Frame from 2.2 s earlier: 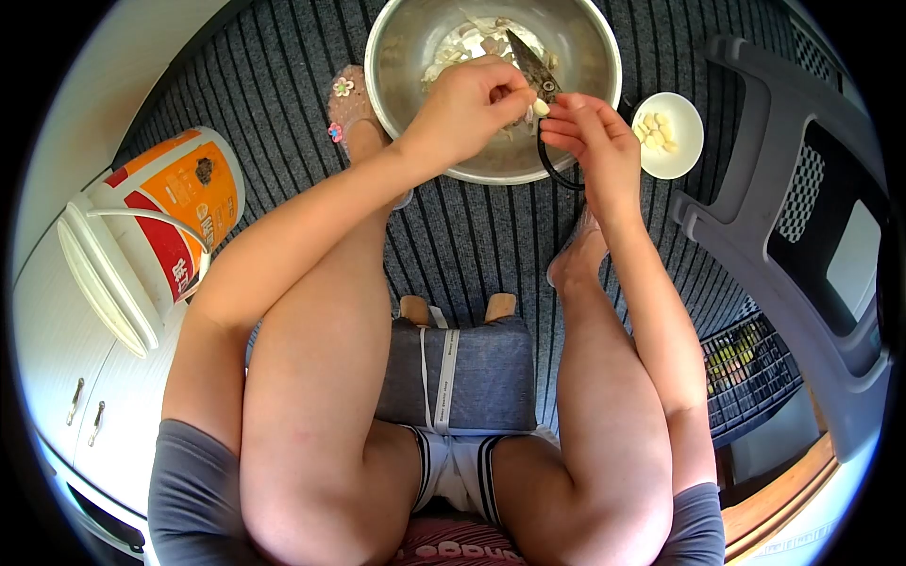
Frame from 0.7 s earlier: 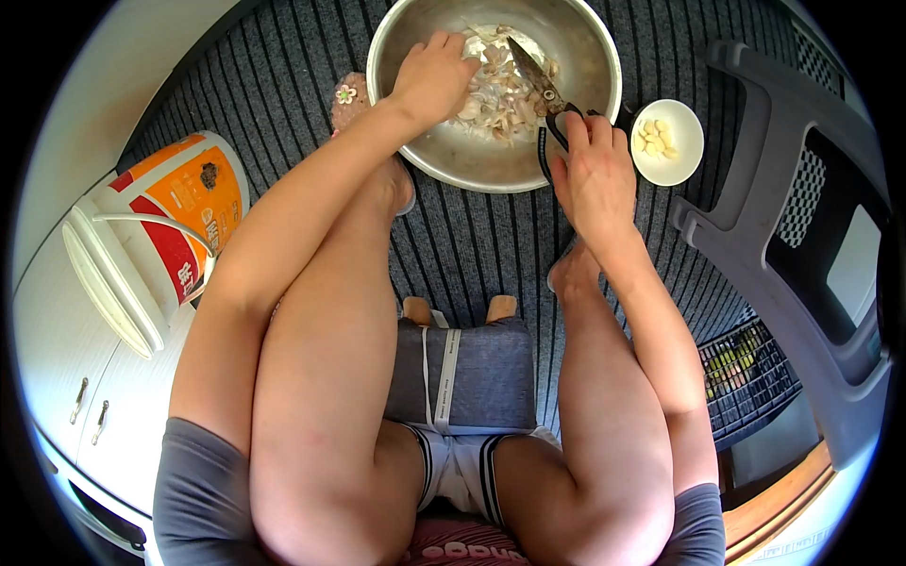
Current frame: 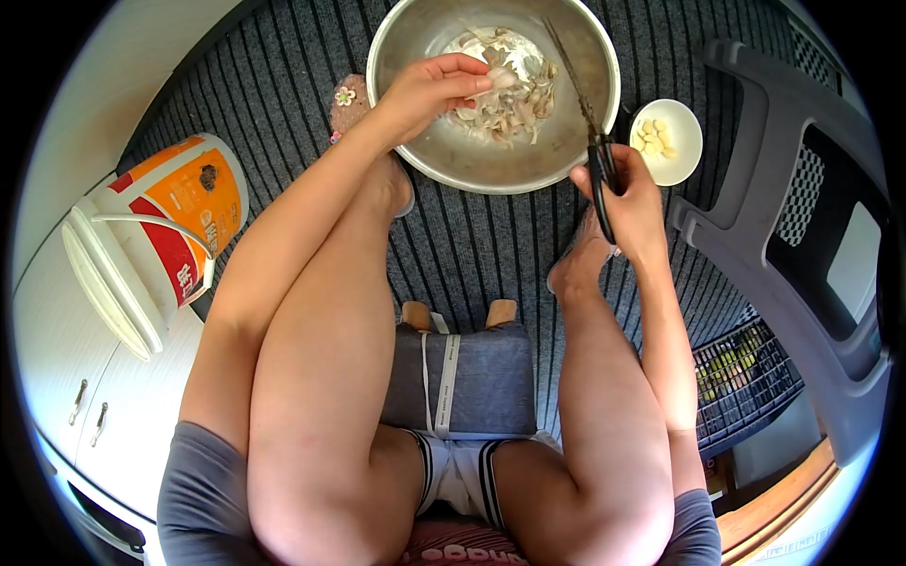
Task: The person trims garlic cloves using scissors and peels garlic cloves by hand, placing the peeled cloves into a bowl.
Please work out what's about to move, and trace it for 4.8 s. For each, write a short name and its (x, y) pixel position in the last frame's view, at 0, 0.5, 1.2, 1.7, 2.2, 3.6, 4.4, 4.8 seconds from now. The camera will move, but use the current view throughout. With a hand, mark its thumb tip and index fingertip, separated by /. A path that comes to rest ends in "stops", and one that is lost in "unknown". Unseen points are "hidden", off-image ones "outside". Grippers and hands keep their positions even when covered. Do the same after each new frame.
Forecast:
black-handled scissors: (592, 127) (557, 144) (550, 151) (543, 162) (535, 121) (522, 95) stops
slender garlic clove: (497, 79) (494, 86) (495, 97) (495, 106) (492, 107) (540, 134) (568, 109) (547, 115)
left hand: (486, 81)/(490, 75) (482, 85)/(494, 74) (482, 93)/(502, 86) (481, 102)/(494, 98) (480, 102)/(487, 95) (523, 137)/(534, 125) (493, 75)/(517, 77) (532, 118)/(535, 114)
right hand: (569, 173)/(601, 158) (536, 204)/(584, 172) (532, 206)/(578, 176) (530, 199)/(564, 190) (542, 166)/(573, 161) (538, 146)/(537, 135) (570, 114)/(560, 95) (548, 124)/(545, 94)

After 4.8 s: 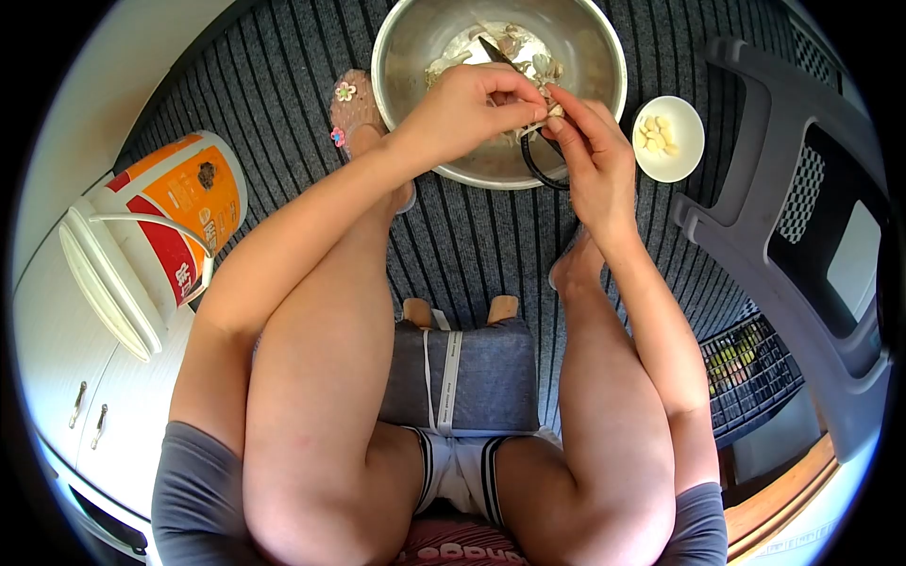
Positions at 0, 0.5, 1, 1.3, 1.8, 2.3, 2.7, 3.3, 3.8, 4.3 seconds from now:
slender garlic clove: (555, 112) (546, 119) (547, 106) (548, 111) (547, 105) (537, 105) (537, 113) (542, 109) (540, 114) (536, 112)
left hand: (540, 114)/(542, 111) (534, 115)/(532, 110) (537, 115)/(531, 113) (522, 108)/(521, 109) (527, 105)/(528, 104) (526, 99)/(531, 98) (519, 108)/(520, 106) (524, 96)/(533, 103) (525, 113)/(523, 106) (519, 103)/(523, 109)
right hand: (555, 121)/(552, 91) (545, 127)/(540, 104) (545, 114)/(545, 102) (549, 118)/(547, 104) (556, 109)/(560, 100) (545, 118)/(551, 110) (557, 114)/(548, 109) (567, 104)/(548, 98) (538, 121)/(551, 117) (542, 114)/(543, 102)

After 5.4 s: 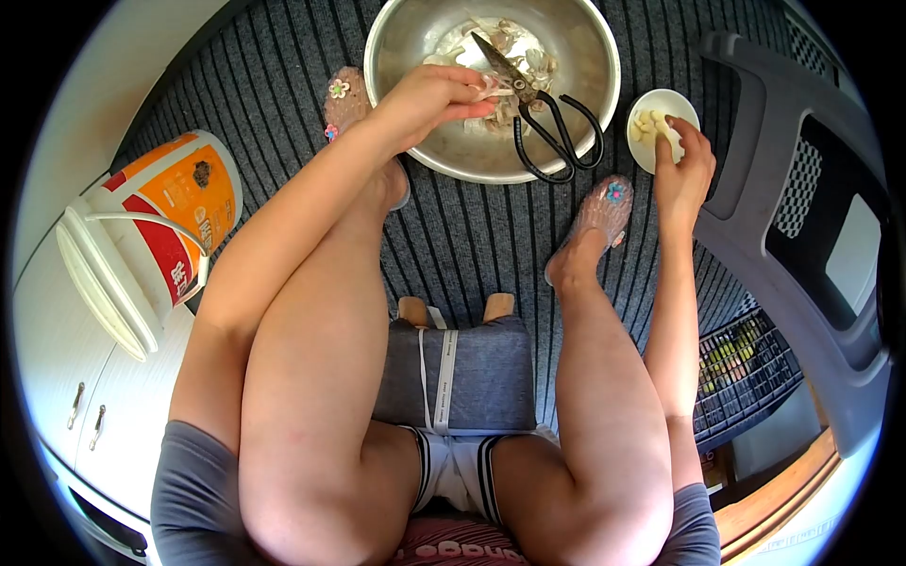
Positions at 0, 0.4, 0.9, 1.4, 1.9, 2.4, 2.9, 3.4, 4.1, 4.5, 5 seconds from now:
plump garlic clove: (486, 88) (511, 102) (525, 101) (521, 105) (523, 108) (531, 106) (537, 113) (535, 118) (545, 118) (536, 116) (532, 110)
left hand: (482, 83)/(486, 79) (507, 98)/(507, 92) (515, 100)/(517, 99) (505, 103)/(511, 107) (509, 106)/(513, 108) (512, 100)/(509, 108) (520, 114)/(520, 113) (516, 112)/(515, 113) (507, 96)/(506, 100) (532, 82)/(527, 111) (521, 99)/(524, 102)
right hand: (665, 131)/(672, 121) (512, 108)/(525, 98) (522, 114)/(537, 94) (514, 120)/(530, 105) (517, 123)/(536, 105) (516, 120)/(525, 99) (521, 125)/(541, 103) (512, 129)/(540, 117) (540, 126)/(559, 113) (540, 124)/(548, 108) (528, 122)/(540, 103)

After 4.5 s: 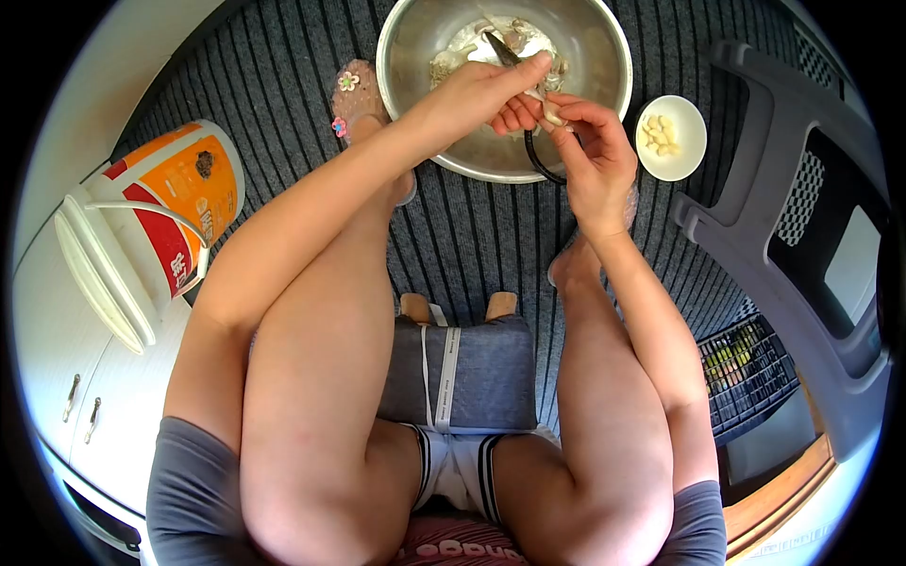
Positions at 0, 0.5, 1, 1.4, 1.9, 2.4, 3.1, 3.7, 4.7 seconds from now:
plump garlic clove: (551, 117) (547, 111) (542, 117) (547, 100) (541, 106) (543, 100) (533, 100) (569, 96) (547, 102)
left hand: (548, 83)/(541, 112) (537, 100)/(539, 102) (534, 106)/(531, 109) (533, 98)/(526, 98) (526, 98)/(526, 101) (521, 92)/(522, 101) (527, 89)/(524, 106) (510, 94)/(506, 90) (533, 94)/(533, 90)
right hand: (554, 125)/(563, 110) (542, 123)/(554, 104) (542, 130)/(550, 115) (555, 106)/(546, 100) (544, 114)/(542, 106) (557, 103)/(549, 92) (546, 108)/(541, 88) (582, 98)/(565, 82) (550, 111)/(550, 96)

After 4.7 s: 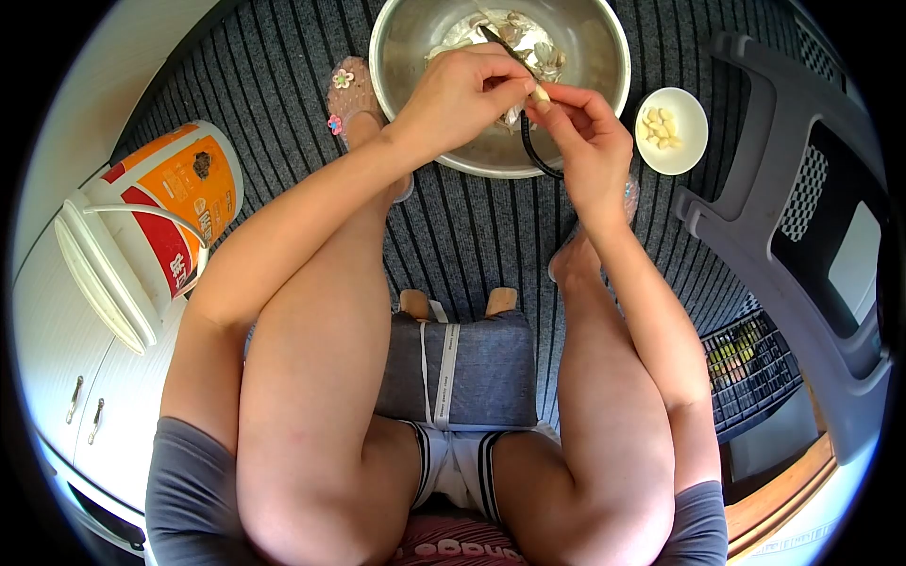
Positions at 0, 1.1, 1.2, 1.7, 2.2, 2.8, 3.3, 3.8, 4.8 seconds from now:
left hand: (526, 87)/(527, 83) (524, 87)/(525, 83) (526, 86)/(528, 81) (524, 85)/(525, 84) (513, 81)/(516, 86) (541, 96)/(539, 90) (534, 93)/(531, 88) (473, 73)/(482, 68) (480, 90)/(492, 84)
right hand: (544, 104)/(544, 88) (553, 101)/(546, 86) (553, 101)/(546, 85) (549, 103)/(542, 90) (565, 97)/(552, 80) (569, 104)/(552, 86) (565, 101)/(547, 88) (686, 141)/(687, 137) (567, 129)/(573, 97)

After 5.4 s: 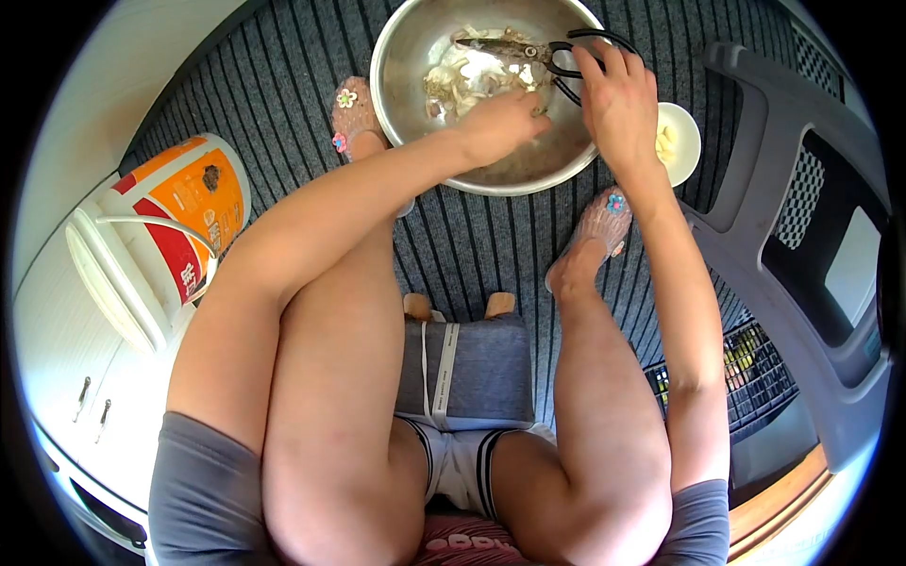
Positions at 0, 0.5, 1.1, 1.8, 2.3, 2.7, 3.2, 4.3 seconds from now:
unpeeled garlic clove: hidden hidden (529, 121) (541, 144) (538, 125) (546, 125) (533, 124) (507, 92)
garlic piece with dry stem: hidden hidden (526, 111) (533, 135) (524, 131) (514, 136) (497, 142) hidden
left hand: (521, 131)/(540, 123) (485, 116)/(488, 109) (529, 120)/(527, 109) (538, 137)/(543, 139) (530, 119)/(537, 119) (520, 120)/(529, 116) (527, 127)/(528, 117) (511, 110)/(520, 103)
right hand: (594, 79)/(582, 49) (537, 151)/(531, 135) (521, 140)/(527, 117) (527, 158)/(537, 118) (550, 126)/(533, 107) (558, 120)/(535, 116) (541, 126)/(534, 116) (574, 84)/(573, 60)

